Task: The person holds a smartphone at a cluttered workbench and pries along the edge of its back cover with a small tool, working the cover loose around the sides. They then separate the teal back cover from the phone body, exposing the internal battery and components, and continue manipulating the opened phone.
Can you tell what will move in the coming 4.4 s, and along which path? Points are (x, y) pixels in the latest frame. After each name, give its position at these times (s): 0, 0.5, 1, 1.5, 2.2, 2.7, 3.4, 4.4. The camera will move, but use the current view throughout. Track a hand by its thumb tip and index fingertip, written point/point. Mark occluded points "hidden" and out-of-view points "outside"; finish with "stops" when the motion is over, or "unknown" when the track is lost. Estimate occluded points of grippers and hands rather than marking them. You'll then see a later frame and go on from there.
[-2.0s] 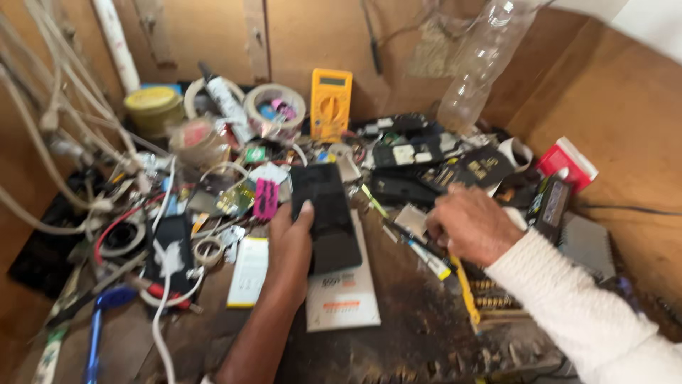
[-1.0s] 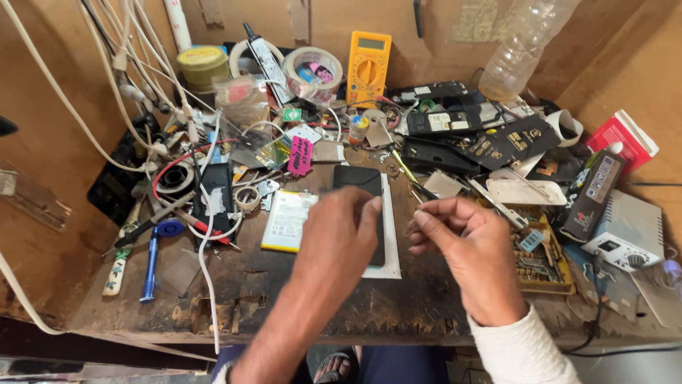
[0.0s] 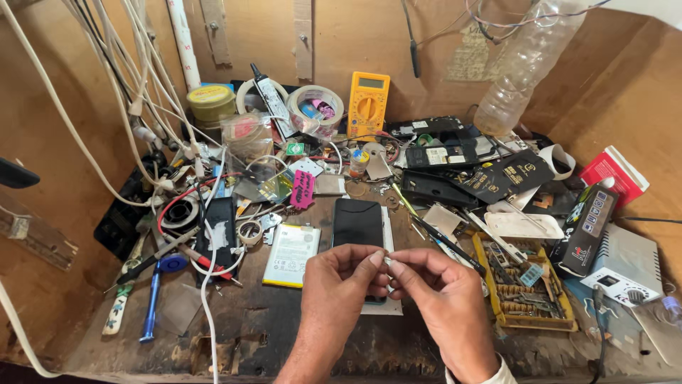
black smartphone with teal back: (358, 241) (358, 241) (358, 241) (358, 241) (396, 226) (402, 234) (427, 266) (450, 220)
thin metal ejector pin: (387, 259) (385, 274) (395, 271) (419, 265) (451, 256) (455, 260) (488, 294) (466, 237)
left hand: (377, 254)/(383, 255) (377, 272)/(374, 241) (383, 275)/(373, 242) (390, 255)/(345, 224) (385, 204)/(362, 192) (418, 216)/(395, 204) (439, 235)/(414, 212) (435, 195)/(423, 188)
right hand: (394, 266)/(388, 260) (395, 283)/(394, 269) (403, 286)/(404, 267) (429, 277)/(437, 250) (459, 270)/(465, 257) (467, 261)/(470, 250) (487, 284)/(488, 272) (488, 236)/(485, 227)

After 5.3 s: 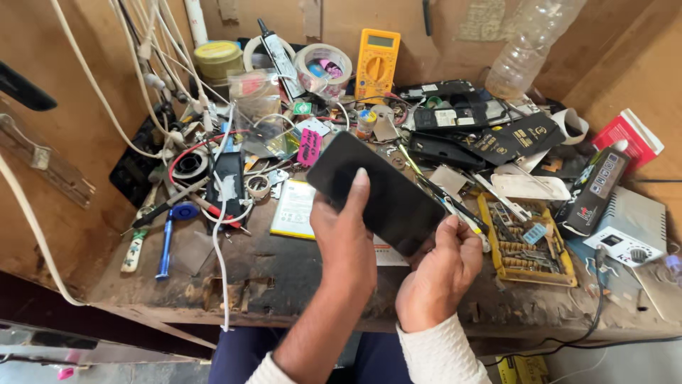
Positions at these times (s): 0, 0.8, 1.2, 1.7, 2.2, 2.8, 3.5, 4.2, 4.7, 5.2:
black smartphone with teal back: (376, 194) (389, 180) (372, 150) (369, 149) (362, 153) (359, 152) (377, 152) (369, 150) (367, 145) (367, 129)
thin metal ejector pin: hidden hidden (409, 192) (398, 174) (395, 191) (393, 181) (478, 146) (461, 151) (450, 155) (417, 165)
left hand: (361, 176)/(351, 166) (383, 182)/(389, 172) (378, 142)/(371, 132) (382, 142)/(374, 129) (367, 143)/(369, 135) (355, 135)/(362, 129) (373, 164)/(369, 123) (354, 115)/(343, 123) (355, 130)/(352, 124) (381, 112)/(375, 108)
right hand: (452, 220)/(447, 223) (489, 139)/(490, 143) (429, 187)/(428, 183) (414, 175)/(413, 173) (414, 190)/(414, 185) (412, 178)/(412, 174) (482, 160)/(478, 163) (433, 162)/(433, 166) (444, 162)/(452, 165) (425, 156)/(429, 151)

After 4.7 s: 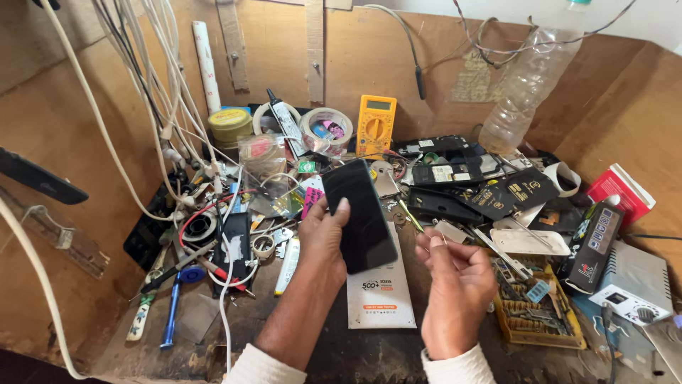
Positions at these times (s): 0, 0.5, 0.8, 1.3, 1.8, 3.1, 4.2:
thin metal ejector pin: (440, 234) (407, 245) (396, 241) (391, 240) (389, 238) (391, 235) (489, 245)
left hand: (347, 203)/(344, 195) (370, 192)/(365, 184) (370, 193)/(362, 183) (373, 192)/(362, 180) (375, 192)/(364, 183) (383, 192)/(362, 182) (396, 212)/(359, 197)
right hand: (435, 241)/(443, 244) (415, 236)/(419, 230) (406, 233)/(408, 228) (400, 231)/(403, 228) (398, 230)/(401, 227) (400, 230)/(402, 227) (486, 247)/(496, 240)

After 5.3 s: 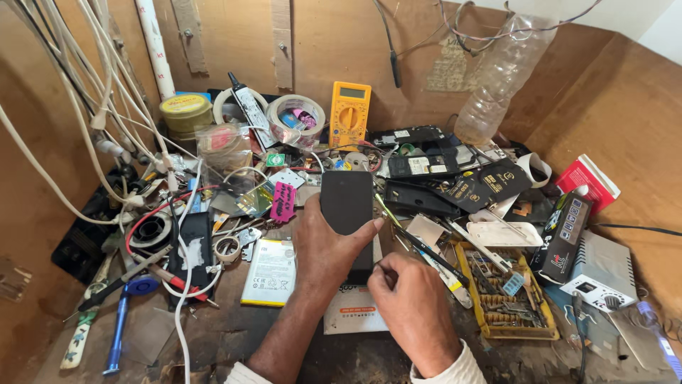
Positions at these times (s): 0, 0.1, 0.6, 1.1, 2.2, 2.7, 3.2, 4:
small SIM card tray: hidden hidden (380, 269) (385, 268) (409, 272) hidden hidden hidden
left hand: (378, 223)/(331, 200) (378, 224)/(331, 201) (380, 222)/(337, 203) (382, 223)/(336, 203) (377, 211)/(332, 193) (367, 200)/(348, 190) (373, 204)/(352, 191) (377, 209)/(357, 195)
right hand: (375, 271)/(380, 275) (375, 272)/(384, 279) (386, 268)/(385, 278) (393, 267)/(391, 282) (421, 270)/(426, 289) (389, 263)/(383, 259) (388, 269)/(384, 264) (388, 269)/(383, 265)

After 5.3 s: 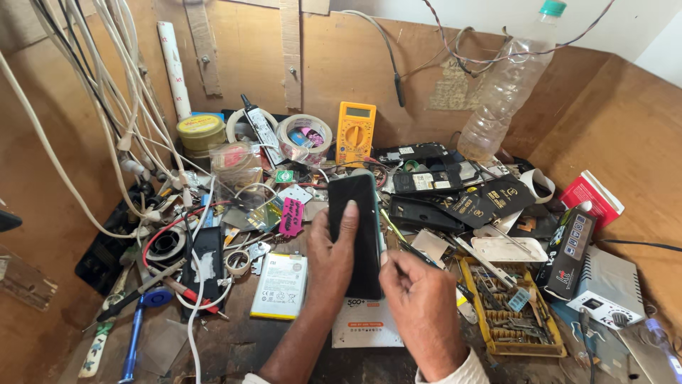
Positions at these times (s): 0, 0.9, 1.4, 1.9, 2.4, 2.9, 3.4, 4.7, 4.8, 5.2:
black smartphone with teal back: (356, 237) (353, 240) (357, 244) (356, 248) (363, 254) (373, 266) (351, 263) (354, 257) (354, 257) (348, 259)
white, blue and yellow pry tool: (462, 302) (462, 302) (462, 302) (462, 302) (462, 302) (462, 302) (462, 302) (462, 302) (462, 302) (433, 264)
flat white battery package: (363, 304) (363, 304) (363, 304) (363, 304) (363, 304) (363, 304) (351, 345) (378, 294) stops
left hand: (350, 206)/(355, 217) (356, 209)/(350, 214) (367, 215)/(349, 213) (383, 230)/(349, 217) (390, 240)/(362, 219) (405, 241)/(345, 207) (377, 235)/(329, 219) (380, 239)/(330, 227) stops
right hand: (384, 261)/(385, 258) (378, 202)/(379, 167) (382, 187)/(375, 179) (383, 188)/(375, 186) (395, 195)/(384, 191) (440, 221)/(425, 215) (361, 340)/(383, 299) (480, 292)/(479, 289) (458, 291)/(465, 285) (440, 274)/(450, 263)

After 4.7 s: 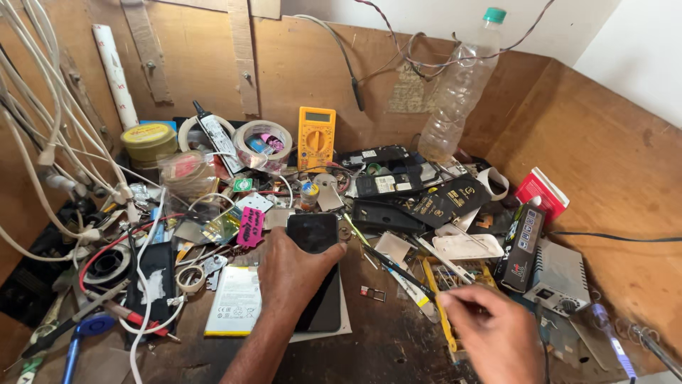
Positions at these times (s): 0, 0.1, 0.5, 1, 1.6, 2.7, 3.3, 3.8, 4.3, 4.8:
black smartphone with teal back: (315, 271) (315, 271) (309, 273) (305, 275) (304, 272) (306, 280) (310, 279) (310, 280) stops
white, blue and yellow pry tool: (412, 289) (412, 289) (398, 273) (396, 278) (416, 268) (339, 228) (341, 229) (343, 229) (340, 225) (370, 229)
left hand: (341, 250)/(290, 240) (343, 250)/(291, 239) (337, 249)/(287, 243) (333, 250)/(287, 242) (334, 246)/(277, 213) (336, 247)/(285, 220) (340, 245)/(289, 218) (341, 246)/(286, 216) (342, 245)/(291, 213) (342, 258)/(296, 219)
right hand: (444, 299)/(444, 296) (423, 300)/(430, 292) (404, 283)/(413, 271) (394, 290)/(416, 288) (419, 275)/(413, 269) (336, 218)/(336, 220) (338, 218)/(337, 221) (339, 218)/(341, 220) (336, 219)/(339, 219) (362, 212)/(361, 211)

